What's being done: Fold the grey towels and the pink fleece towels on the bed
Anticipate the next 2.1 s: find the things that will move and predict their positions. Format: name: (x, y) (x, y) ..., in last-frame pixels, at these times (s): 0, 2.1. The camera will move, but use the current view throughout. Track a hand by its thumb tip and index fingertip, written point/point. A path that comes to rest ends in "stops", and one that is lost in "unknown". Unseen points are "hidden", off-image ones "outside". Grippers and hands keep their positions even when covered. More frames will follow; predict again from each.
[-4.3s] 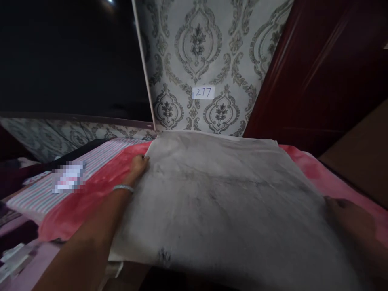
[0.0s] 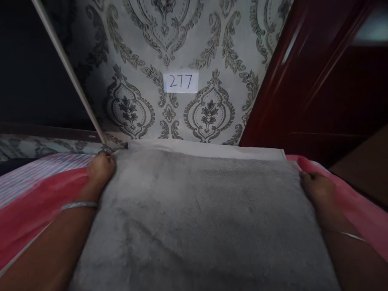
grey towel: (206, 230) outside
left hand: (111, 155)/(108, 156) outside/(45, 246)
right hand: (303, 169)/(299, 175) outside

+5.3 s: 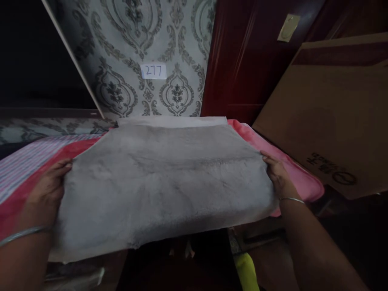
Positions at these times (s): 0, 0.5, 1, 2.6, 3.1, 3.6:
grey towel: (170, 178) (178, 177) (189, 179) (168, 172) (168, 170) (173, 175)
right hand: (261, 158)/(259, 154) (259, 162)/(259, 159) (257, 166)/(256, 162) (261, 160)/(256, 155) (260, 162)/(256, 154) (256, 160)/(252, 159)

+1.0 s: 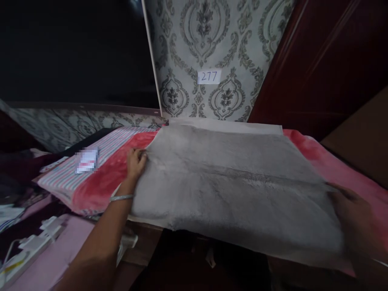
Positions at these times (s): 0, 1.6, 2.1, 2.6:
grey towel: (230, 182) (205, 170) (205, 168) (213, 173)
right hand: (328, 191)/(327, 185) (336, 184)/(327, 176) (333, 186)/(326, 175) (327, 183)/(318, 180)

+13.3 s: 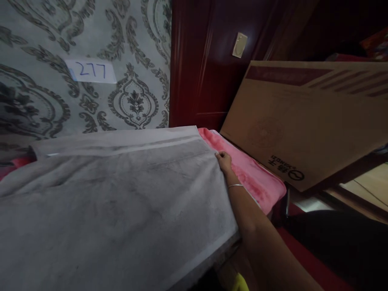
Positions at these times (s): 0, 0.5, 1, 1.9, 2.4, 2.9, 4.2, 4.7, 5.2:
grey towel: (130, 206) (123, 213) (145, 221) (134, 217) (130, 206) (143, 204) (130, 220) (129, 220) (127, 223)
right hand: (214, 152)/(216, 156) (217, 153)/(217, 154) (175, 170)/(171, 163) (174, 169)/(174, 163) (183, 169)/(181, 162) (252, 193)/(246, 189) (254, 196)/(253, 197) (259, 200)/(257, 200) (261, 204)/(259, 200)

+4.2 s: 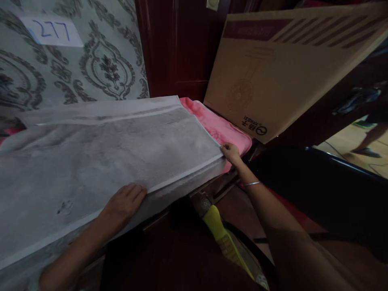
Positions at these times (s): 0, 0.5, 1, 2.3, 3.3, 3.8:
grey towel: (115, 162) (115, 162) (113, 163) (128, 170) (134, 162) (140, 165)
left hand: (136, 196)/(147, 192) (136, 199)/(149, 195) (137, 202)/(148, 197) outside (48, 185)/(46, 173) (9, 178)/outside
right hand: (220, 148)/(220, 149) (222, 149)/(222, 150) (222, 151)/(222, 149) (146, 207)/(138, 198) (94, 185)/(84, 176) (96, 186)/(86, 173)

